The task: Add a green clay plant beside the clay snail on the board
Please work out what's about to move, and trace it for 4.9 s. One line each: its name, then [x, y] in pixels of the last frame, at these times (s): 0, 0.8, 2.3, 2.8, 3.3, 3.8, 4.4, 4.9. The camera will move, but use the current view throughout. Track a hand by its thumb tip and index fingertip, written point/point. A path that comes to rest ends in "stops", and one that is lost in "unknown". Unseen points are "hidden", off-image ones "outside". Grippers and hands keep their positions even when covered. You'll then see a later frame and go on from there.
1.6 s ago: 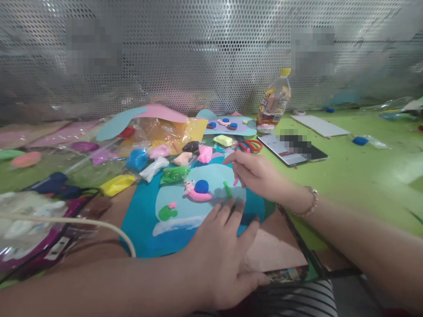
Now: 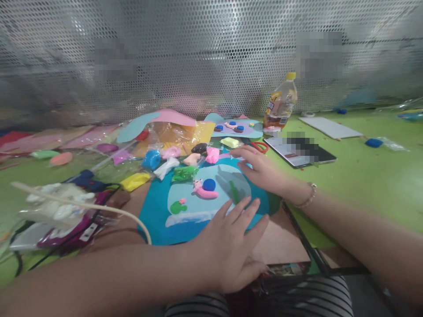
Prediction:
green clay in clear plastic bag: [184, 174] [193, 173] [217, 188] [217, 189] [216, 188] [216, 189] [221, 190] [220, 193]
left hand: [267, 271]/[270, 220] [183, 178]/[189, 170] [224, 194]/[213, 186] [224, 192]/[217, 189] [220, 194]/[215, 186] [224, 195]/[216, 189] [226, 197]/[218, 190] [225, 202]/[219, 191]
right hand: [241, 164]/[228, 158] [246, 158]/[235, 159] [226, 188]/[232, 200] [223, 190]/[233, 203] [224, 184]/[217, 182] [225, 188]/[221, 186] [236, 186]/[234, 187] [230, 191]/[226, 196]

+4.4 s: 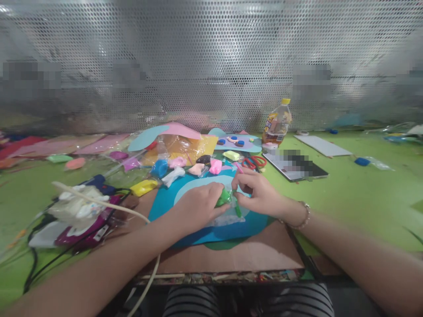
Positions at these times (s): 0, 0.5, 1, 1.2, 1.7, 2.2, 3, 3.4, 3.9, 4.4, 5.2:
green clay in clear plastic bag: [224, 197] [223, 200] [208, 182] [206, 183] [190, 179] hidden hidden hidden hidden hidden hidden
small green clay piece: hidden [230, 195] [235, 179] [234, 179] [233, 178] [232, 180] [231, 177] [231, 176] hidden hidden hidden
left hand: [229, 204]/[221, 198] [227, 209]/[221, 199] [210, 189]/[201, 181] [209, 189]/[201, 180] [189, 185]/[182, 179] [199, 189]/[192, 180] [204, 187]/[205, 182] [209, 188]/[210, 183] [214, 189]/[210, 184] stops
right hand: [238, 195]/[235, 195] [232, 198]/[228, 203] [242, 179]/[234, 179] [239, 178]/[231, 181] [235, 176]/[233, 183] [234, 181]/[230, 183] [232, 183]/[230, 180] [234, 175]/[230, 180] [233, 180]/[230, 177] [233, 178]/[231, 174] [235, 180]/[228, 170]

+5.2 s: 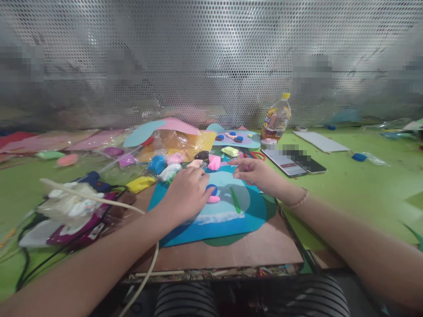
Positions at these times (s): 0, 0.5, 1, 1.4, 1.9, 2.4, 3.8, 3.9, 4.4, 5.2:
small green clay piece: hidden hidden [228, 174] [227, 183] [225, 180] [225, 183] [230, 184] stops
left hand: [213, 187]/[208, 181] [213, 187]/[207, 181] [213, 188]/[208, 182] [215, 189]/[210, 183] [215, 190]/[210, 184] [215, 191]/[208, 186] [215, 191]/[210, 186] [215, 191]/[212, 187] [225, 181]/[225, 186] [225, 181]/[227, 182]
right hand: [233, 176]/[227, 166] [234, 177]/[227, 165] [234, 177]/[228, 175] [228, 183]/[227, 183] [227, 182]/[224, 183] [229, 185]/[224, 186] [242, 182]/[224, 186] [242, 182]/[224, 185] [243, 175]/[231, 178] [244, 175]/[233, 178]

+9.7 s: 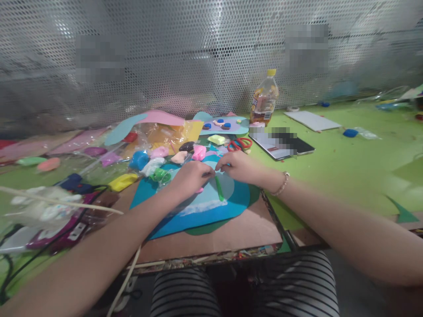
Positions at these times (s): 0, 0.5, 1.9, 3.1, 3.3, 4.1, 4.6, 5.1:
right hand: [226, 167]/[216, 173] [226, 168]/[215, 173] [226, 168]/[215, 173] [226, 176]/[222, 181] [226, 176]/[220, 181] [227, 167]/[219, 171] stops

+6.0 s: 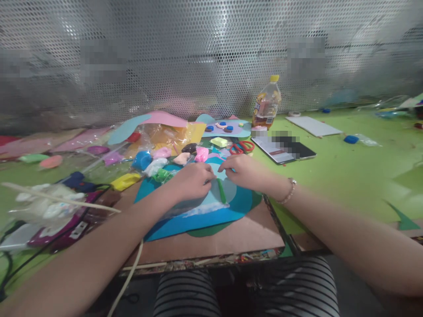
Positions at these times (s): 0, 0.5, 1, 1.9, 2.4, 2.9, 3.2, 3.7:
left hand: [208, 182]/[215, 184] [207, 181]/[214, 182] [206, 182]/[215, 183] [210, 182]/[216, 183] [210, 182]/[215, 184] [262, 270]/[273, 260] [260, 271]/[270, 261] [257, 270]/[261, 247]
right hand: [230, 171]/[220, 174] [230, 171]/[220, 175] [230, 170]/[219, 175] [231, 170]/[220, 175] [231, 170]/[219, 174] [228, 162]/[216, 158] [223, 163]/[214, 162] [224, 162]/[212, 165]

